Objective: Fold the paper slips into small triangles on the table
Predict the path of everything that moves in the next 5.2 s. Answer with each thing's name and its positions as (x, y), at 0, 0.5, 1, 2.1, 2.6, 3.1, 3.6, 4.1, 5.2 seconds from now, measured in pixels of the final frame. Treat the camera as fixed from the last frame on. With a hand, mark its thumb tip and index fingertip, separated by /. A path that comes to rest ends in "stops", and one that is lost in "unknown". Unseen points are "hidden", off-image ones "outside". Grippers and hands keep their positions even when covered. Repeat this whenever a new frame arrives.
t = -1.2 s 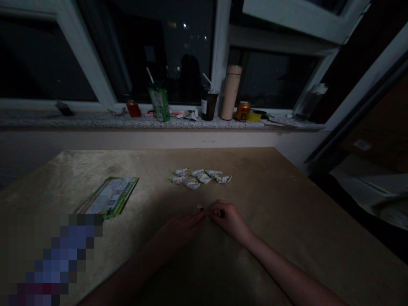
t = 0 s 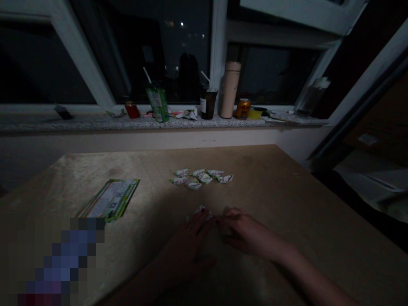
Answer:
left hand: (212, 262)/(214, 221) (212, 264)/(214, 220) (214, 265)/(215, 220) (216, 265)/(215, 221) (216, 265)/(215, 220) (216, 265)/(215, 222) (217, 265)/(216, 222) (216, 260)/(215, 222) (188, 222)/(188, 219)
right hand: (227, 240)/(220, 233) (223, 227)/(217, 228) (217, 229)/(214, 224) (220, 227)/(218, 226) (218, 229)/(214, 221) (220, 227)/(219, 223) (220, 228)/(217, 224) (214, 227)/(205, 218) (212, 229)/(203, 224)

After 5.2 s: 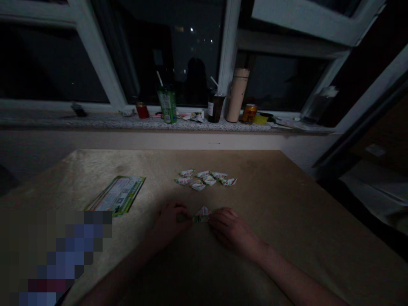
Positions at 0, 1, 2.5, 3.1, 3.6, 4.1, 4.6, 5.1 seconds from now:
folded printed paper slip: (201, 215) (193, 220) hidden hidden (195, 219) stops
left hand: (190, 221)/(190, 219) (189, 222)/(189, 220) (183, 232)/(192, 228) (187, 230)/(193, 229) (187, 233)/(195, 227) (186, 231)/(194, 226) (187, 230)/(193, 224) (186, 232)/(194, 229)
right hand: (214, 231)/(206, 225) (196, 224)/(191, 222) (195, 223)/(195, 225) (197, 226)/(192, 225) (196, 226)/(192, 226) (196, 228)/(192, 225) (199, 227)/(193, 225) (203, 228)/(194, 215)

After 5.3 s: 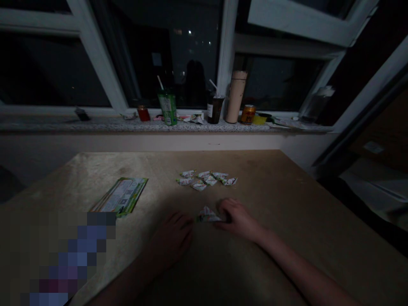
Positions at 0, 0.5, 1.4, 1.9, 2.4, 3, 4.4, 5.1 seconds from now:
left hand: (191, 230)/(196, 227) (205, 222)/(202, 216) (206, 221)/(215, 213) (206, 218)/(214, 211) (211, 224)/(216, 210) (206, 218)/(212, 207) (199, 215)/(206, 208) (206, 216)/(206, 201)
right hand: (216, 225)/(220, 216) (218, 221)/(218, 220) (216, 217)/(216, 216) (215, 213)/(213, 214) (208, 219)/(205, 206) (212, 218)/(204, 207) (215, 213)/(211, 211) (208, 223)/(216, 207)

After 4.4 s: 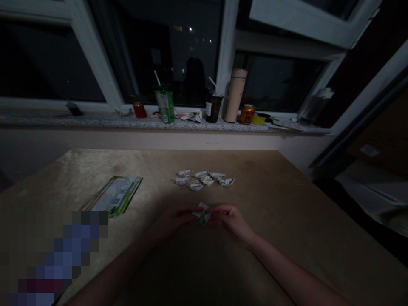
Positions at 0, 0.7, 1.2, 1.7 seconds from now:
left hand: (195, 217)/(202, 209) (201, 217)/(202, 202) (200, 213)/(204, 213) (202, 216)/(204, 228)
right hand: (211, 215)/(207, 213) (203, 225)/(212, 208) (200, 228)/(203, 221) (202, 228)/(202, 222)

